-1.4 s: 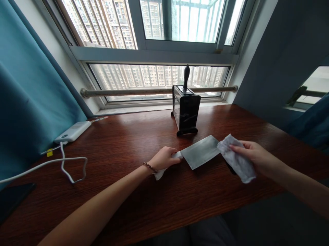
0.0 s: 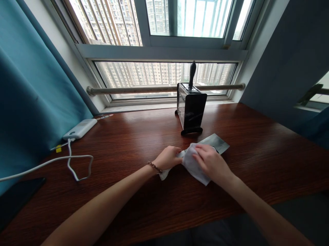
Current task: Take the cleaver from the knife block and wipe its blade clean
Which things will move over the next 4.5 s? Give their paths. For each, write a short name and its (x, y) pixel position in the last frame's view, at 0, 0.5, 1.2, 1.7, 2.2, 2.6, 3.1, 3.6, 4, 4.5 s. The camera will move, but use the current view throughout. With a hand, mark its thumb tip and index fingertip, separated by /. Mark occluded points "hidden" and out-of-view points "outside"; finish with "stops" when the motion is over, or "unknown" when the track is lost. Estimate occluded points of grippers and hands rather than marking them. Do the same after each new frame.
steel cleaver with white-wrapped handle: (212, 142) (213, 144) (195, 153) (199, 152) (199, 151) (199, 151) (199, 152) (199, 153) (199, 155) (200, 156)
white and black cleaning cloth: (196, 163) (200, 156) (211, 160) (223, 150) (228, 145) (231, 147) (263, 142) (239, 150) (233, 155) (230, 157)
right hand: (197, 154)/(195, 149) (195, 162)/(190, 154) (209, 166)/(202, 161) (223, 156)/(215, 152) (228, 150)/(221, 146) (235, 148)/(228, 143) (264, 132)/(248, 132) (235, 138)/(230, 144) (225, 148)/(224, 147) (220, 153)/(222, 145)

